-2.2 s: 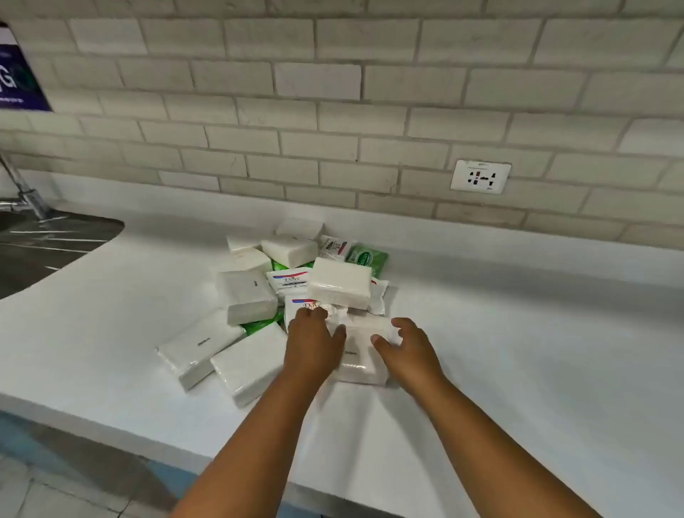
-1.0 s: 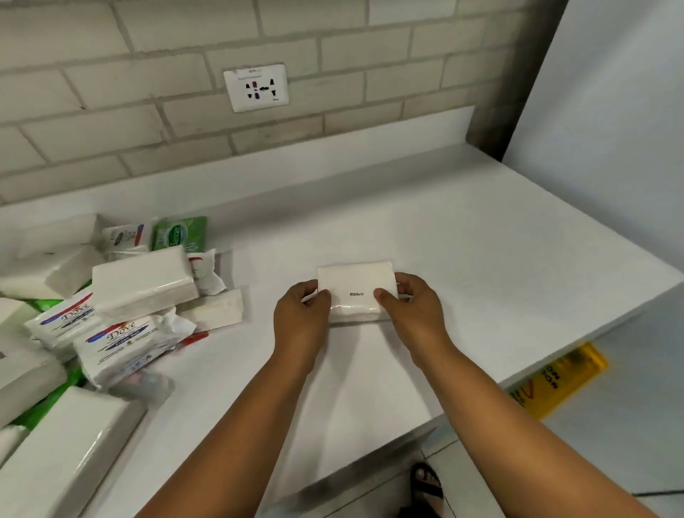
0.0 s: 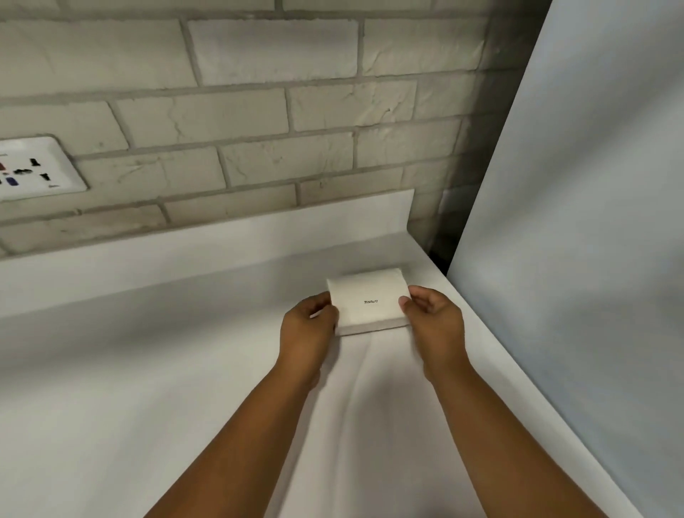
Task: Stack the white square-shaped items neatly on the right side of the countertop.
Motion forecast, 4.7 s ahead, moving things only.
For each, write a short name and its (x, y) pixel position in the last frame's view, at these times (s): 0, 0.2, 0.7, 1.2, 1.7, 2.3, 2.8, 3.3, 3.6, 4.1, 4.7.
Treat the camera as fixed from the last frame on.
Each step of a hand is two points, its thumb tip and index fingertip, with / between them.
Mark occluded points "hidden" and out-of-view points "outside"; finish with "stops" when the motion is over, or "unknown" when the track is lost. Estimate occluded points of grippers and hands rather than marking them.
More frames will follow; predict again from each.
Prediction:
white tissue pack: (370, 300) (370, 279) (369, 249) (369, 246) (372, 235) stops
white tissue pack: outside outside outside outside outside outside outside outside (46, 390) (326, 316) (386, 283)
left hand: (333, 313)/(342, 294) (343, 278)/(340, 267) (349, 241)/(344, 237) (330, 234)/(321, 233) (132, 299)/(138, 294) outside outside outside outside (273, 322)/(275, 312) (359, 277)/(354, 269)
right hand: (403, 296)/(406, 287) (401, 267)/(403, 260) (398, 231)/(397, 224) (382, 224)/(391, 215) (203, 277)/(220, 260) outside outside outside (44, 397)/(65, 372) (353, 308)/(356, 298) (420, 265)/(421, 262)

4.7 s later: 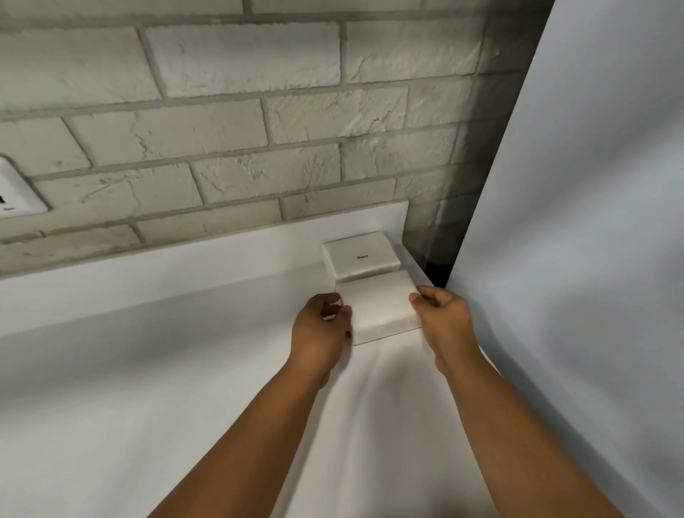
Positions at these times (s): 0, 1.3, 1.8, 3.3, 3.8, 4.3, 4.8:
white tissue pack: outside outside outside outside outside (101, 341) (333, 258)
left hand: (346, 306)/(340, 296) (141, 337)/(152, 342) outside outside outside outside (270, 274)/(280, 264)
right hand: (414, 291)/(415, 286) (244, 314)/(263, 288) outside outside outside (57, 371)/(65, 346) (362, 256)/(362, 245)

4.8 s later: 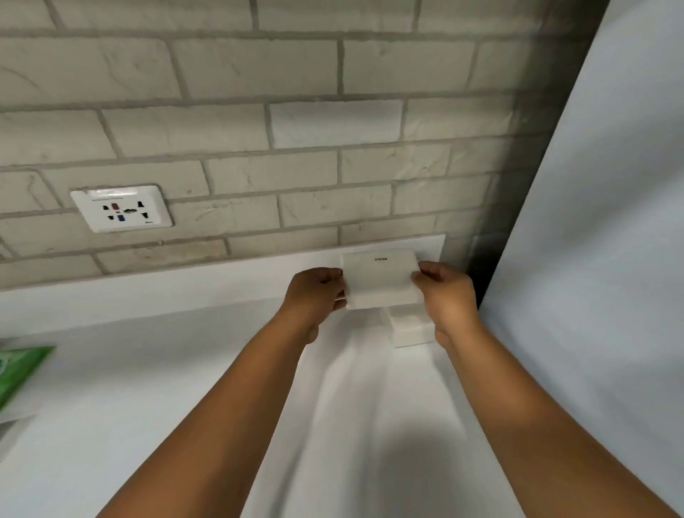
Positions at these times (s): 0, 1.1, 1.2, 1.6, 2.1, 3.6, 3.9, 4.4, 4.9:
white tissue pack: (381, 278) (405, 268) (404, 261) stops
white tissue pack: outside outside outside outside outside outside outside (288, 351) (420, 307)
left hand: (338, 284)/(344, 277) (366, 262)/(369, 266) (353, 261)/(357, 264) (198, 281)/(208, 281) outside outside outside (235, 363)/(239, 352) (385, 307)/(384, 301)
right hand: (413, 274)/(413, 265) (430, 246)/(436, 237) (415, 244)/(422, 232) (241, 276)/(254, 258) outside outside outside (316, 348)/(329, 334) (449, 299)/(452, 293)

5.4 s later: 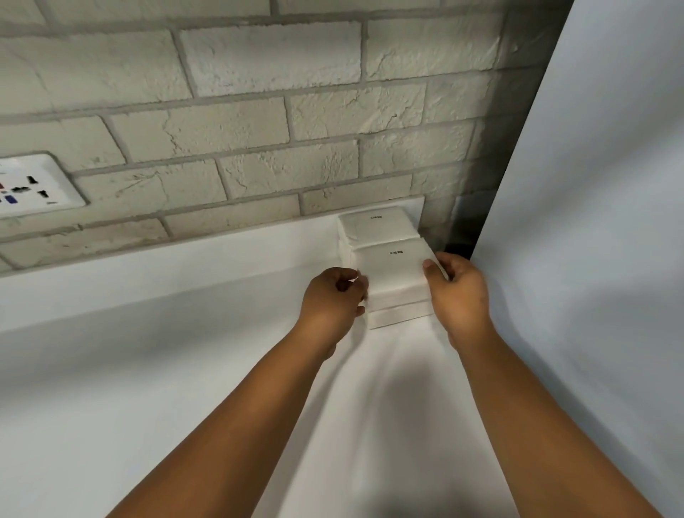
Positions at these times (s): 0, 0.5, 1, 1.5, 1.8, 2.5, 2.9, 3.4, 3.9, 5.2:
white tissue pack: hidden hidden hidden hidden hidden outside outside (229, 476) (415, 368) (428, 329)
left hand: (363, 275)/(359, 274) (300, 281)/(300, 281) outside outside unknown
right hand: (429, 259)/(433, 254) (363, 265)/(381, 243) outside outside outside outside outside (273, 483)/(286, 469) (458, 367)/(458, 362) (385, 361)/(403, 334)

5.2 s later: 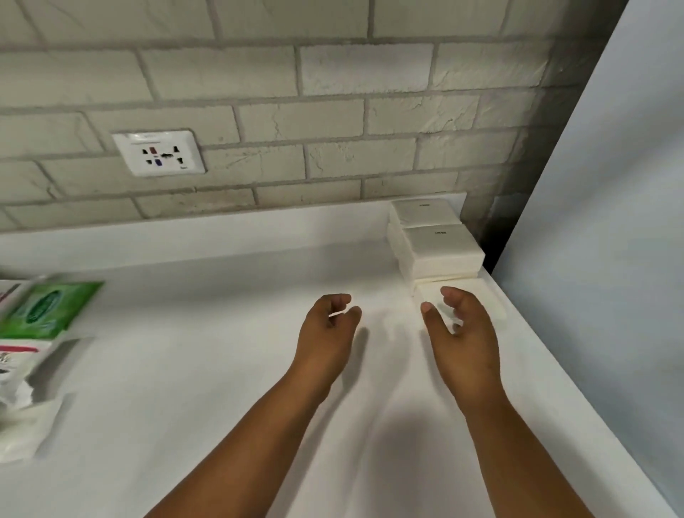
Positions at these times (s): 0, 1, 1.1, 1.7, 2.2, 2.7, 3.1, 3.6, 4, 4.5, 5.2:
white tissue pack: outside outside outside outside outside outside (102, 371) (337, 316) (452, 291) (459, 286) (442, 289)
left hand: (354, 305)/(351, 294) outside outside outside outside outside (19, 400)/(22, 379) (292, 325)/(292, 313) (413, 293)/(409, 286) (429, 286)/(417, 283) (341, 267)/(337, 263)
right hand: (427, 303)/(441, 287) outside outside outside outside outside (128, 383)/(152, 365) (373, 329)/(383, 321) (494, 297)/(495, 293) (502, 284)/(499, 281) (441, 246)/(454, 230)

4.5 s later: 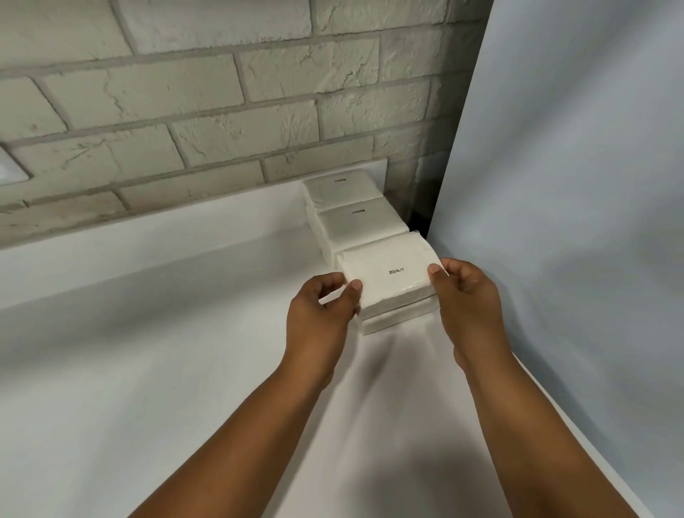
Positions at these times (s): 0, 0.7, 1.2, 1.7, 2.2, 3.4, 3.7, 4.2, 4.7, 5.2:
white tissue pack: outside outside outside outside outside outside (18, 355) (234, 298) (279, 244) (282, 232)
left hand: (356, 280)/(344, 276) (230, 284)/(230, 276) outside outside outside outside outside (182, 309)/(175, 290) (248, 255)/(236, 235) (252, 248)/(241, 229)
right hand: (437, 263)/(434, 258) (348, 240)/(366, 215) outside outside outside outside (6, 365)/outside (244, 304)/(269, 283) (263, 262)/(271, 257) (268, 249)/(276, 243)

